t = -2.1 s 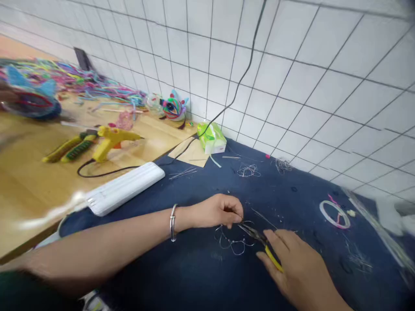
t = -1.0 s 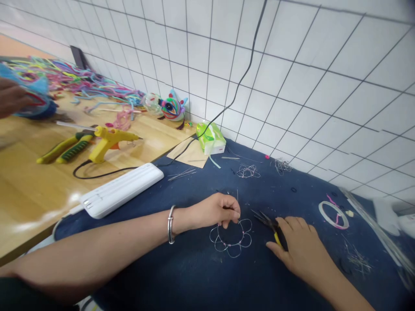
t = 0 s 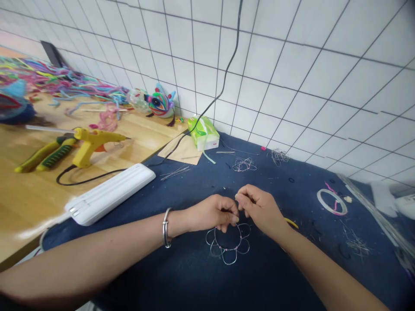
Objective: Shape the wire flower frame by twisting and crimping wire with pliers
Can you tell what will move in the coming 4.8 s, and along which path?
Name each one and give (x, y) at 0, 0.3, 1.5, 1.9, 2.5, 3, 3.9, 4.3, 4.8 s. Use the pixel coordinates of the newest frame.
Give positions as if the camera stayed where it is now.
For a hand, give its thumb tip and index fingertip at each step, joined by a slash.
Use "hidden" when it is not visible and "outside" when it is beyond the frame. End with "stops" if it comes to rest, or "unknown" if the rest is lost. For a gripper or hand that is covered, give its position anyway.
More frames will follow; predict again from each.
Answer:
silver wire flower frame: (228, 239) (228, 241) (231, 242) (230, 240) (231, 236) (231, 228) (229, 219) (229, 223) (229, 226)
yellow-handled needle-nose pliers: (287, 223) (287, 223) (287, 223) (287, 223) (273, 223) (277, 213) (275, 211) (263, 221) (260, 223)
left hand: (240, 220)/(237, 222) (240, 220)/(237, 223) (241, 214)/(240, 222) (240, 214)/(238, 218) (240, 212)/(239, 216) (238, 206)/(238, 209) (236, 199)/(236, 205) (238, 202)/(236, 210) (239, 207)/(237, 213)
right hand: (240, 196)/(239, 203) (243, 196)/(242, 203) (244, 196)/(242, 203) (247, 201)/(244, 196) (279, 239)/(281, 216) (284, 219)/(280, 212) (272, 222)/(270, 209) (260, 231)/(257, 223) (258, 231)/(255, 230)

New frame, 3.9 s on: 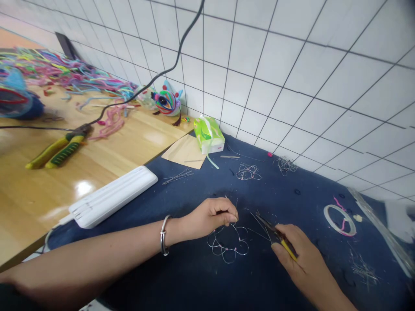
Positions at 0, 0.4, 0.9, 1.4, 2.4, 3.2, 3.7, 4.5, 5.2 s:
silver wire flower frame: (228, 240) (228, 246) (227, 249) stops
yellow-handled needle-nose pliers: (278, 235) (264, 247) (260, 249) stops
left hand: (237, 218)/(236, 224) (239, 223)/(236, 231) (239, 229)/(236, 234) (239, 231)/(239, 237) (238, 229)/(236, 237) (240, 227)/(237, 234) (240, 228)/(239, 235) (241, 226)/(241, 229) (240, 230)/(238, 234)
right hand: (273, 244)/(273, 228) (260, 254)/(257, 243) (257, 256)/(255, 252) (258, 255)/(255, 259) (259, 255)/(258, 261) (258, 255)/(255, 252) (258, 254)/(257, 261) (258, 254)/(255, 252) (257, 254)/(258, 266)

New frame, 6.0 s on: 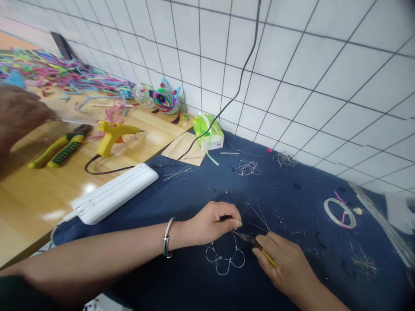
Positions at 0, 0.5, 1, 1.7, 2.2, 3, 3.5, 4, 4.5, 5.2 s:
silver wire flower frame: (225, 250) (226, 254) (235, 247) (230, 246) (224, 244) (229, 234) (229, 235) (230, 239) (230, 239) (224, 254)
yellow-handled needle-nose pliers: (257, 245) (256, 245) (263, 243) (262, 244) (260, 243) (269, 236) (263, 242) (261, 243) (279, 235) (266, 246)
left hand: (241, 223)/(239, 228) (241, 225)/(240, 231) (241, 223)/(242, 227) (241, 222)/(242, 224) (240, 222)/(238, 225) (238, 211)/(236, 215) (239, 214)/(236, 217) (239, 218)/(237, 222) (238, 217)/(236, 220) (239, 225)/(237, 226)
right hand: (259, 250)/(254, 244) (259, 250)/(255, 243) (262, 246)/(258, 242) (262, 246)/(257, 243) (260, 248)/(257, 241) (269, 242)/(267, 229) (261, 249)/(259, 234) (261, 250)/(258, 237) (275, 244)/(273, 231) (265, 251)/(263, 237)

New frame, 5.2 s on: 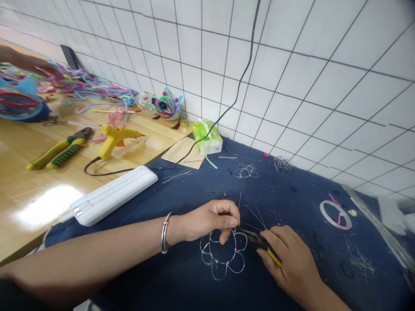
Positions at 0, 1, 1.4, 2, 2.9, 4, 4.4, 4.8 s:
yellow-handled needle-nose pliers: (265, 244) (258, 245) (257, 246) (255, 247) (262, 246) stops
left hand: (238, 222)/(236, 223) (241, 227)/(236, 230) (241, 229)/(236, 231) (239, 232)/(235, 235) (239, 223)/(235, 228) (240, 224)/(238, 227) (240, 224)/(238, 229) (238, 222)/(236, 224)
right hand: (263, 250)/(262, 235) (261, 252)/(261, 238) (260, 255)/(259, 239) (260, 256)/(258, 240) (257, 253)/(254, 243) (256, 252)/(253, 247) (256, 252)/(253, 251) (259, 251)/(258, 241)

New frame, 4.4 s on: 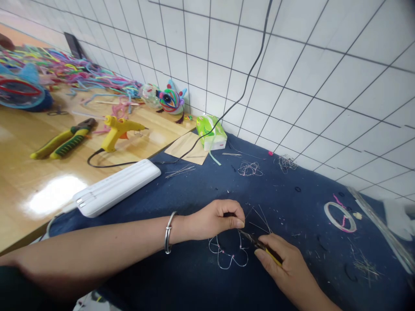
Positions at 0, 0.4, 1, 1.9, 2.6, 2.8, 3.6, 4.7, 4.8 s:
silver wire flower frame: (228, 245) (231, 245) (246, 244) (245, 233) (245, 227) (245, 227) (241, 217) (248, 262) (248, 263)
yellow-handled needle-nose pliers: (262, 246) (264, 246) (269, 247) (268, 248) (267, 248) (267, 248) (272, 235) (270, 264) (270, 264)
left hand: (245, 223)/(243, 228) (243, 221)/(240, 223) (238, 235)/(248, 242) (242, 250)/(247, 251) (241, 252)/(248, 250) (241, 253)/(248, 251) (241, 210)/(238, 212) (250, 248)/(243, 239) (250, 247)/(243, 241)
right hand: (260, 252)/(257, 250) (263, 251)/(262, 240) (270, 254)/(273, 241) (269, 256)/(272, 242) (268, 255)/(269, 242) (269, 254)/(269, 242) (269, 243)/(270, 234) (257, 226)/(251, 236) (259, 225)/(255, 236)

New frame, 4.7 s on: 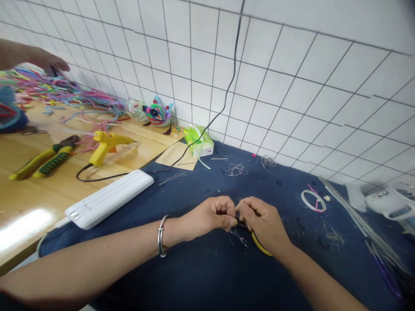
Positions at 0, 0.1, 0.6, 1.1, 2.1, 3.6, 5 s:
left hand: (238, 223)/(232, 218) (238, 222)/(232, 220) (238, 220)/(236, 219) (235, 212)/(234, 213) (236, 222)/(238, 217) (235, 213)/(234, 213) (237, 212)/(233, 212)
right hand: (241, 205)/(238, 215) (244, 204)/(242, 215) (247, 202)/(244, 213) (254, 197)/(249, 207) (248, 200)/(246, 207) (246, 208)/(240, 207) (241, 205)/(240, 209)

